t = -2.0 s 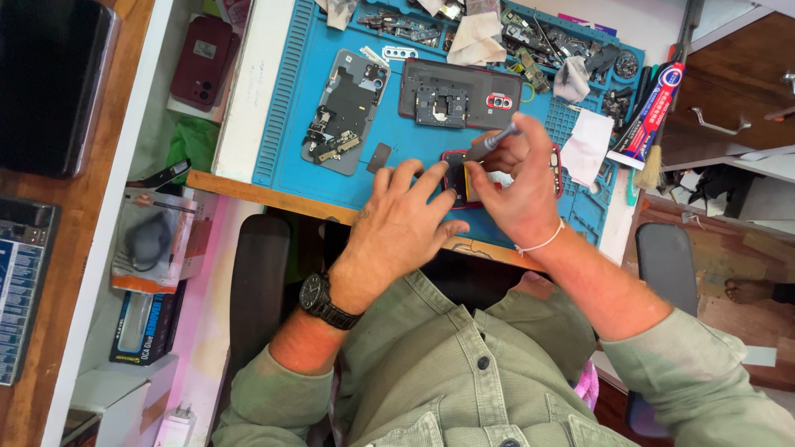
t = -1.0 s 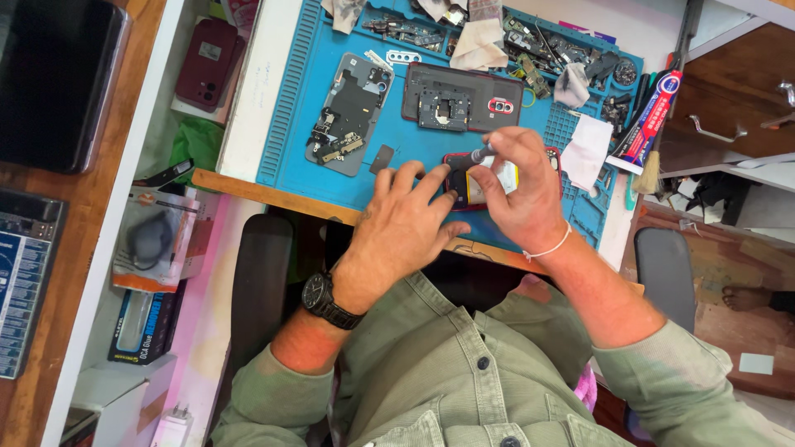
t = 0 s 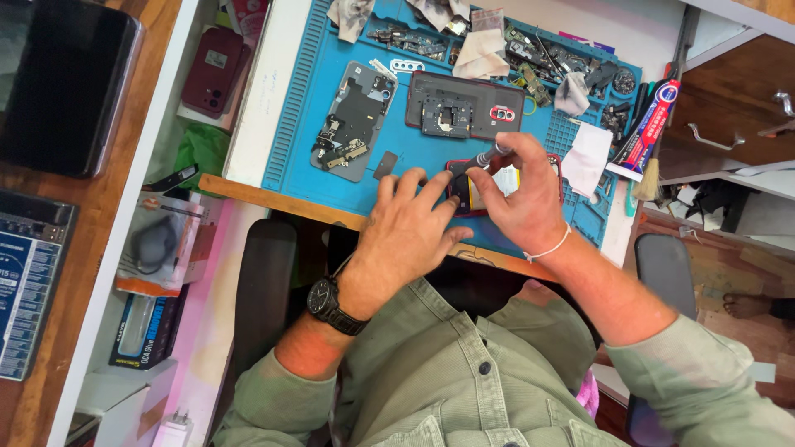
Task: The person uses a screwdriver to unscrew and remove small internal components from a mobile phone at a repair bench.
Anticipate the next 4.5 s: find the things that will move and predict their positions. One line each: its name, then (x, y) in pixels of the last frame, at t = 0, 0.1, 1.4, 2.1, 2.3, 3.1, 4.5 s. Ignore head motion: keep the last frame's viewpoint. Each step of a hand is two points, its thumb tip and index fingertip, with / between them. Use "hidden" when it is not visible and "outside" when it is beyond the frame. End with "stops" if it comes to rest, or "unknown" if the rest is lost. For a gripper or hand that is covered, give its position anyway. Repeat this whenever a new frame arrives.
silver precision screwdriver: (486, 158) (484, 153) (527, 73) (538, 152) (538, 170) (517, 173) (507, 137)
opened red phone with exposed battery: (503, 184) (503, 183) (488, 201) stops
left hand: (466, 236)/(452, 203) (465, 236)/(451, 205) (468, 237)/(456, 204) outside outside unknown
right hand: (475, 172)/(501, 133) (472, 171)/(499, 129) (505, 88)/(557, 38) (518, 170)/(575, 122) (522, 185)/(576, 143) (500, 190)/(543, 144) (491, 151)/(539, 103)

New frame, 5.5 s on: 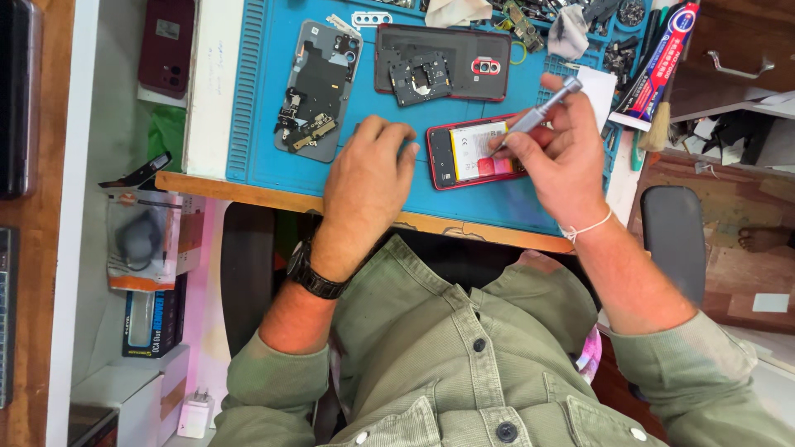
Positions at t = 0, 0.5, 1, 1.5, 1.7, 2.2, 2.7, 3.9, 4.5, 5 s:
silver precision screwdriver: (532, 119) (510, 12) outside (510, 106) (485, 124) (477, 135) (480, 135) (467, 178) (477, 147) (495, 131)
black motherboard cover plate with camera cutout: (420, 79) (420, 79) (431, 78) (428, 80) (415, 98) (378, 147) stops
left hand: (415, 147)/(410, 137) (431, 133)/(395, 73) (419, 102)/(393, 61) (414, 96)/(397, 84) (391, 123)/(386, 106) (361, 161)/(365, 137) (398, 184)/(402, 169) (392, 78)/(389, 66) (390, 71)/(389, 67) (430, 132)/(416, 127)
right hand: (515, 137)/(545, 84) (495, 38)/outside (443, 19)/outside (493, 124)/(538, 66) (471, 147)/(511, 86) (464, 159)/(501, 95) (462, 161)/(504, 100) (467, 185)/(481, 169) (473, 170)/(506, 125) (491, 148)/(542, 99)

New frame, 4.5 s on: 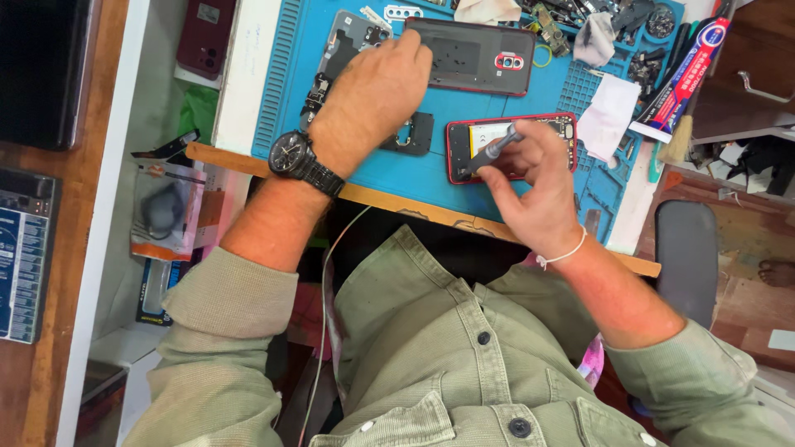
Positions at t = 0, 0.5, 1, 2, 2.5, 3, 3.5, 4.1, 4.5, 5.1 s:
silver precision screwdriver: (493, 149) (511, 135) (534, 112) (508, 90) (488, 97) (463, 119) (462, 117) stops
left hand: (414, 72)/(413, 68) (448, 132)/(435, 126) (435, 143)/(441, 131) (442, 143)/(440, 125) (441, 141)/(431, 135) (439, 151)/(434, 147) (433, 153)/(433, 149) (441, 169)/(444, 148) stops
right hand: (487, 172)/(523, 128) (506, 152)/(560, 106) (521, 129)/(582, 84) (495, 113)/(560, 63) (471, 123)/(524, 72) (463, 133)/(483, 97) (458, 128)/(473, 100) (470, 125)/(486, 96) stops

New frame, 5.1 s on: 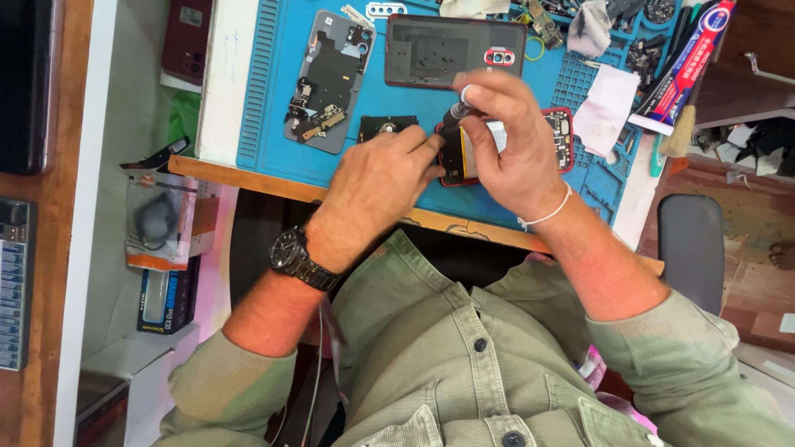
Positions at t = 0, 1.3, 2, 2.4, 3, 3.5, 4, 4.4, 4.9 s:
silver precision screwdriver: (457, 110) (510, 125) (524, 119) (523, 119) (528, 119) (526, 120) (523, 119) (503, 117) (502, 117)
left hand: (439, 176)/(437, 146) (456, 186)/(440, 136) (409, 74)/(410, 75) (428, 64)/(427, 63) (446, 153)/(434, 149) (439, 174)/(439, 170) (438, 173)/(439, 171) (431, 172)/(437, 161) (432, 186)/(434, 180)
right hand: (465, 122)/(474, 90) (502, 140)/(553, 91) (511, 136)/(572, 87) (510, 135)/(570, 84) (514, 135)/(574, 86) (511, 135)/(571, 88) (509, 134)/(568, 86) (492, 135)/(548, 79) (491, 135)/(545, 84)

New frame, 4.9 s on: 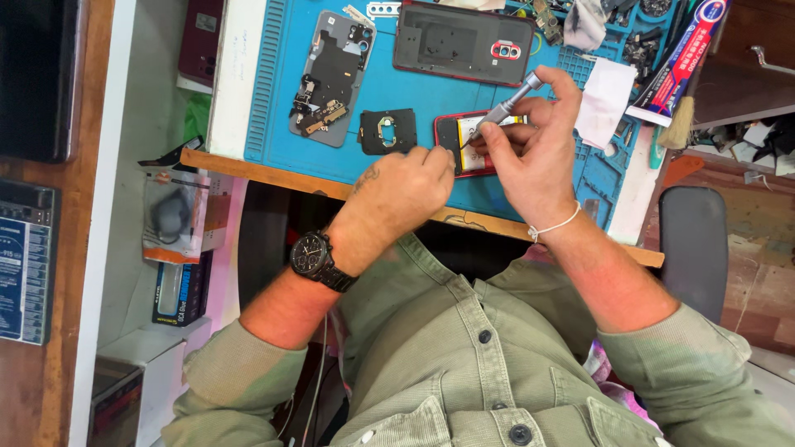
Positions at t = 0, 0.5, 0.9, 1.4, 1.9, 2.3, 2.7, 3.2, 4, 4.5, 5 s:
silver precision screwdriver: (501, 110) (498, 109) (484, 115) (455, 150) (459, 138) (463, 137) (464, 139) (542, 103) (532, 162) (518, 165) (523, 163)
opened red phone with exposed battery: (489, 143) (489, 143) (489, 143) (489, 143) (489, 143) (489, 143) (489, 143) (489, 143) (490, 151) (476, 154) (478, 147)
black motherboard cover plate with camera cutout: (388, 130) (388, 130) (388, 130) (388, 130) (388, 130) (392, 129) (388, 115) (370, 101) (420, 94) (403, 102) (400, 116)
left hand: (433, 180)/(434, 174) (432, 178)/(439, 161) (428, 179)/(436, 161) (402, 154)/(405, 143) (351, 132)/(352, 114) (381, 133)/(383, 98) (383, 118)/(366, 100) (378, 114)/(348, 58) (429, 135)/(426, 121) (419, 136)/(416, 124) (420, 134)/(420, 127)
right hand: (490, 129)/(542, 77) (489, 128)/(540, 74) (476, 135)/(523, 76) (463, 160)/(459, 144) (468, 149)/(478, 124) (468, 151)/(480, 123) (466, 152)/(479, 125) (538, 116)/(571, 56) (518, 184)/(505, 140) (504, 188)/(493, 141) (511, 190)/(505, 125)

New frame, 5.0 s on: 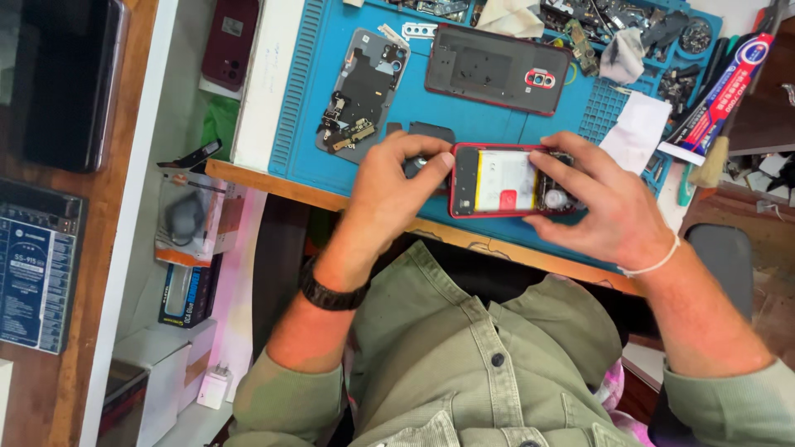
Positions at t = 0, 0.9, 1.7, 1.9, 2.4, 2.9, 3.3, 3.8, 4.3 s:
silver precision screwdriver: (555, 199) (588, 234) (570, 206) (572, 203) (549, 190) (541, 231) stops
opened red phone with exposed battery: (512, 181) (542, 206) (525, 173) (525, 165) (460, 170) (490, 212) (491, 221) stops
black motherboard cover plate with camera cutout: (429, 139) (463, 144) stops
left hand: (447, 158)/(447, 150) (475, 189)/(476, 166) (447, 139)/(442, 119) (441, 139)/(444, 108) (432, 115)/(436, 72) (501, 166)/(525, 147) (512, 183)/(532, 163) (516, 193)/(531, 176) (516, 194)/(531, 175)
right hand: (535, 218)/(535, 155) (559, 237)/(558, 182) (522, 225)/(534, 158) (515, 223)/(535, 154) (510, 215)/(526, 167) (621, 104)/(621, 95) (610, 123)/(615, 114) (555, 181)/(551, 167) (553, 184)/(552, 170)

